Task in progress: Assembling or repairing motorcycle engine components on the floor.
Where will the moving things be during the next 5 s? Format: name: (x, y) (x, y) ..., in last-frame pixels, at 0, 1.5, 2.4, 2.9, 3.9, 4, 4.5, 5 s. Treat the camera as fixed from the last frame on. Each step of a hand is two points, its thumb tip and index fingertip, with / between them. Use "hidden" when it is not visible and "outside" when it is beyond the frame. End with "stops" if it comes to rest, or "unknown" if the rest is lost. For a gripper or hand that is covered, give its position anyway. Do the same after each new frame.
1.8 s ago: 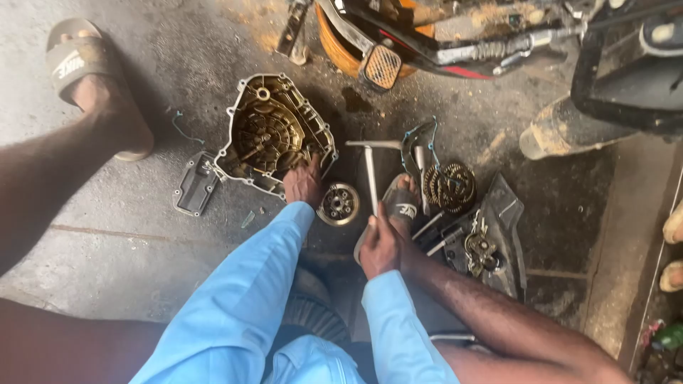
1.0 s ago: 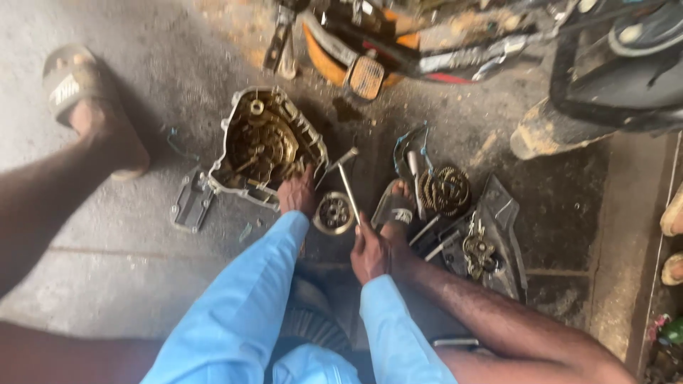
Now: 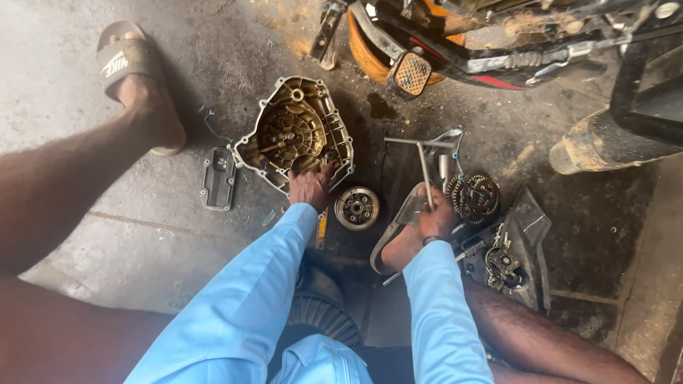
metal engine clutch cover: (295, 135) (291, 140) (291, 139) (293, 140) (305, 144) stops
yellow utility knife: (321, 228) (328, 217) (362, 187) (385, 168) (361, 118) (374, 113) (377, 114) (378, 120)
left hand: (318, 180)/(329, 164) (316, 191)/(324, 168) (308, 188)/(316, 156) (326, 183)/(336, 152) (306, 196)/(328, 168) stops
right hand: (420, 191)/(424, 187) (326, 233)/(339, 217) (329, 242)/(334, 230) (386, 180)/(388, 176) (357, 134)/(362, 122) (369, 127)/(373, 120) (375, 126)/(380, 116) (374, 132)/(381, 125)

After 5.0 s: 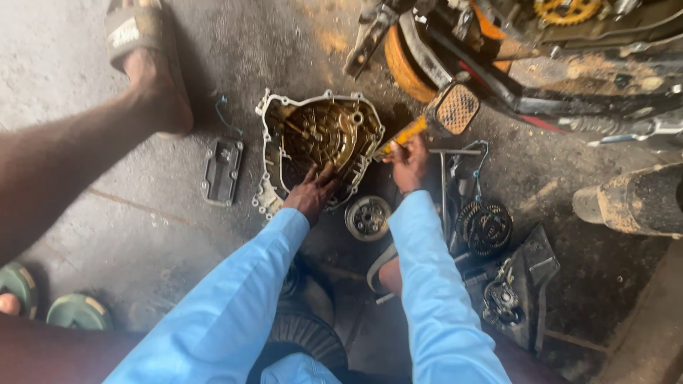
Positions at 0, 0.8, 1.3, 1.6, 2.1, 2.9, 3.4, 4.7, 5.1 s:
yellow utility knife: (402, 137) (398, 134) (404, 136) (398, 130) (400, 130) (403, 127) (376, 155) (384, 156) (374, 163)
left hand: (313, 202)/(338, 178) (310, 197)/(339, 180) (312, 205)/(338, 182) (310, 196)/(339, 176) (307, 194)/(337, 181) (306, 200)/(338, 180) (308, 196)/(340, 168) (310, 198)/(340, 167) (314, 193)/(345, 162)
right hand: (394, 142)/(402, 136) (386, 144)/(397, 129) (392, 139)/(398, 133) (383, 142)/(392, 129) (400, 131)/(409, 126) (390, 133)/(395, 126) (363, 168)/(369, 154) (372, 166)/(379, 153) (362, 175)/(377, 160)

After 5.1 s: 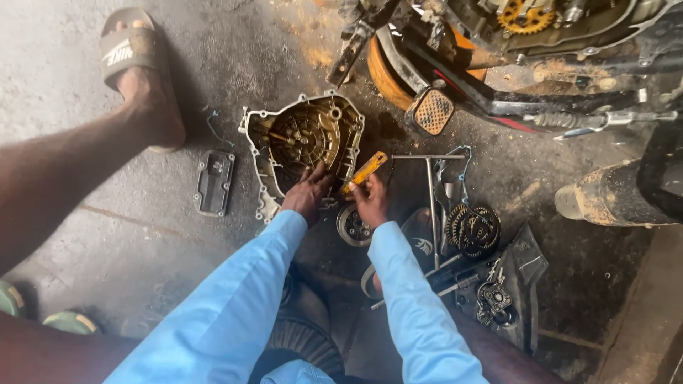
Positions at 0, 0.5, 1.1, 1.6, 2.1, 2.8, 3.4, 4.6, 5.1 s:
metal engine clutch cover: (304, 148) (300, 146) (300, 146) (299, 144) (302, 143) (303, 141) (298, 141) (305, 134) (305, 137)
yellow utility knife: (364, 173) (372, 176) (377, 175) (396, 167) (373, 174) (376, 175) (386, 171) (382, 184) (374, 182)
left hand: (307, 204)/(335, 173) (310, 203)/(334, 167) (308, 200)/(332, 166) (312, 196)/(334, 164) (312, 201)/(335, 162) (307, 194)/(335, 163) (310, 194)/(333, 160) (288, 169)/(281, 141) (285, 174)/(244, 135)
right hand: (353, 185)/(366, 170) (359, 185)/(375, 171) (364, 182)/(368, 176) (377, 169)/(382, 168) (361, 182)/(369, 173) (362, 182)/(370, 173) (373, 179)/(380, 167) (369, 184)/(372, 183) (361, 182)/(369, 181)

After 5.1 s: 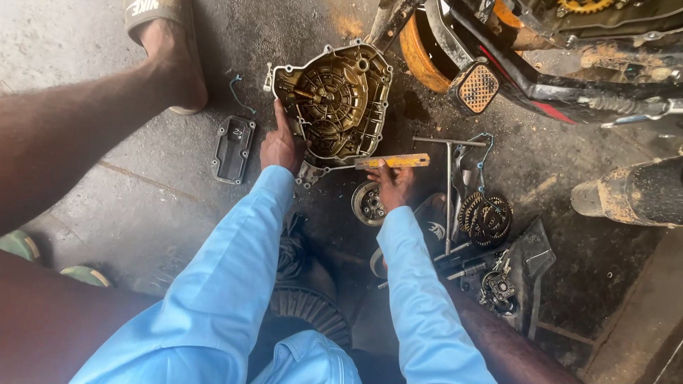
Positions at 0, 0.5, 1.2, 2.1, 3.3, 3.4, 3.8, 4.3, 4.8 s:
yellow utility knife: (395, 161) (390, 163) (396, 167) (390, 165) (384, 173) (384, 175) (392, 177) (393, 168) (369, 169)
right hand: (382, 160)/(390, 160) (376, 166)/(383, 161) (383, 165)/(388, 165) (371, 167)/(370, 159) (368, 171)/(367, 167) (367, 173)/(367, 169) (381, 175)/(386, 169) (380, 166)/(382, 166) (360, 168)/(364, 164)

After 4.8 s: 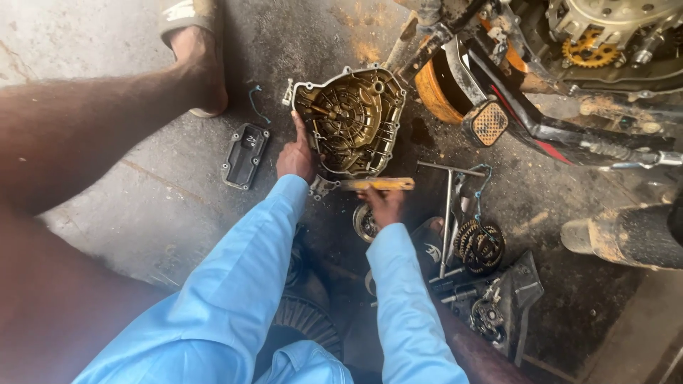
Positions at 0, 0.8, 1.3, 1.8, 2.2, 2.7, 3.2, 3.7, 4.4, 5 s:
yellow utility knife: (380, 185) (374, 185) (385, 184) (372, 184) (375, 185) (394, 185) stops

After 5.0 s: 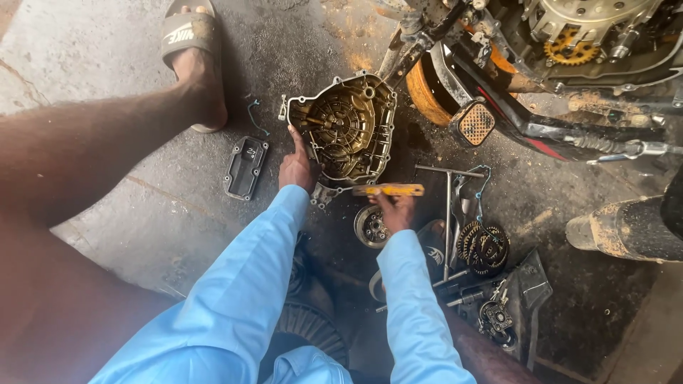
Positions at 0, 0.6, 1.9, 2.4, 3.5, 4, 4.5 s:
yellow utility knife: (391, 190) (383, 188) (368, 186) (379, 189) (379, 189) (366, 200) (358, 195)
left hand: (321, 164)/(283, 123) (320, 163)/(283, 123) (323, 164)/(285, 126) (321, 165)/(284, 126) (306, 157)/(286, 130) (302, 188)/(292, 139) (320, 196)/(316, 184)
right hand: (378, 190)/(385, 188) (369, 188)/(372, 186) (356, 188)/(364, 182) (367, 191)/(370, 188) (368, 189)/(376, 188) (353, 198)/(356, 195) (343, 188)/(349, 183)

